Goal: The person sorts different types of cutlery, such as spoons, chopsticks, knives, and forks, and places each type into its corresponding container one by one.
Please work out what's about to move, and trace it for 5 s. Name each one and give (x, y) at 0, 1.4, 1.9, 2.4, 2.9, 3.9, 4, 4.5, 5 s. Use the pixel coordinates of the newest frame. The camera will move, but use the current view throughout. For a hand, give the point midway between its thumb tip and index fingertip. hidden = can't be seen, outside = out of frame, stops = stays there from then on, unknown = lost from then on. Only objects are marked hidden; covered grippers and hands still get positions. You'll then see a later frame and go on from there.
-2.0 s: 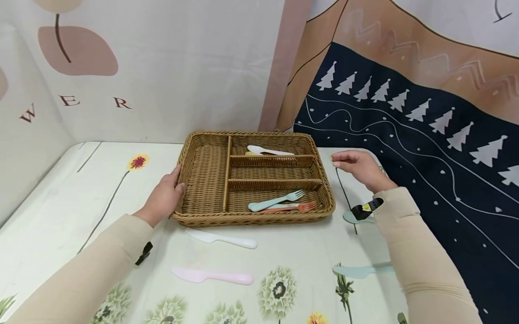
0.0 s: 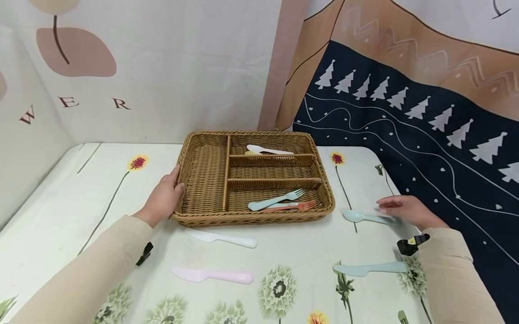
light blue plastic spoon: (369, 218) (368, 218) (365, 215) (366, 186) (354, 168) (307, 144) (304, 144) (289, 140) (277, 141)
right hand: (372, 207) (371, 223) (371, 221) (368, 193) (353, 174) (312, 152) (308, 150) (294, 147) (282, 145)

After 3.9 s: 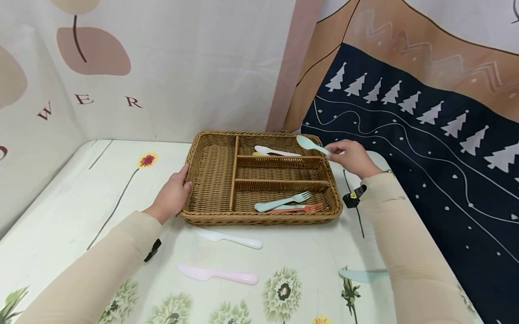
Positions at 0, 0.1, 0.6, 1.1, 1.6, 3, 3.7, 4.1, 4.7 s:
light blue plastic spoon: (316, 147) (313, 146) (298, 142) (286, 142) (280, 141) (272, 151) stops
right hand: (320, 154) (316, 153) (302, 149) (290, 147) (283, 147) (278, 152) (277, 141) (272, 138) (259, 152)

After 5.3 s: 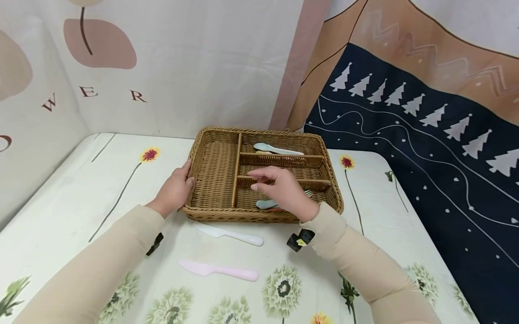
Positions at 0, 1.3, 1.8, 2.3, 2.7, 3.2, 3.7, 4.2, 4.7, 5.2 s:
pink plastic knife: (218, 269) (218, 269) (218, 269) (218, 268) (218, 269) (217, 270) (219, 260) (214, 230) (210, 198) (208, 175)
right hand: (242, 181) (214, 253) (216, 262) (215, 269) (216, 270) (215, 273) (214, 263) (211, 234) (205, 204) (199, 178)

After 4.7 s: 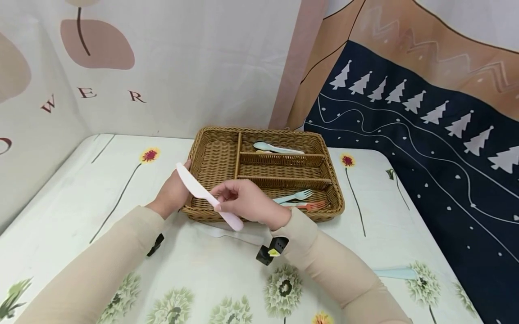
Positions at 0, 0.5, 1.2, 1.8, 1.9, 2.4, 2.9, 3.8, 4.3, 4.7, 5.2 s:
pink plastic knife: (210, 198) (208, 175) (209, 156) (211, 157) (211, 157) (207, 162) (206, 168) (202, 174) (200, 179) (204, 181) (204, 181)
right hand: (205, 204) (199, 178) (199, 157) (201, 157) (201, 157) (197, 160) (195, 167) (194, 174) (193, 177) (194, 173) (194, 164)

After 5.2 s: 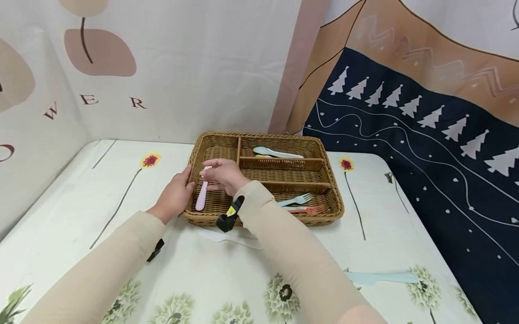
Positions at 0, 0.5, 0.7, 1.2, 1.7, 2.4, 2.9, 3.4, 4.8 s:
right hand: (194, 169) (191, 178) (193, 185) (202, 203) (208, 224) (222, 236) (224, 237) (225, 240) (227, 241)

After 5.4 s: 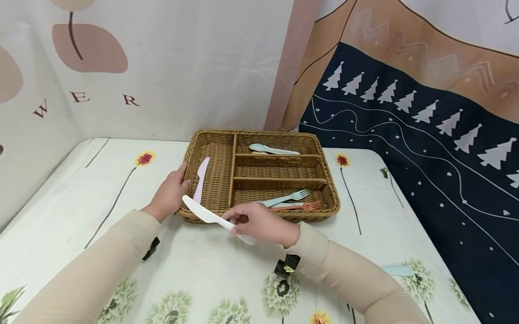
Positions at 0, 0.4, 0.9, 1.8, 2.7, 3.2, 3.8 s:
white plastic knife: (220, 221) (215, 198) (210, 178) (203, 158) (203, 159) (203, 165) (201, 173)
right hand: (218, 227) (211, 206) (203, 186) (194, 161) (194, 161) (193, 165) (191, 173)

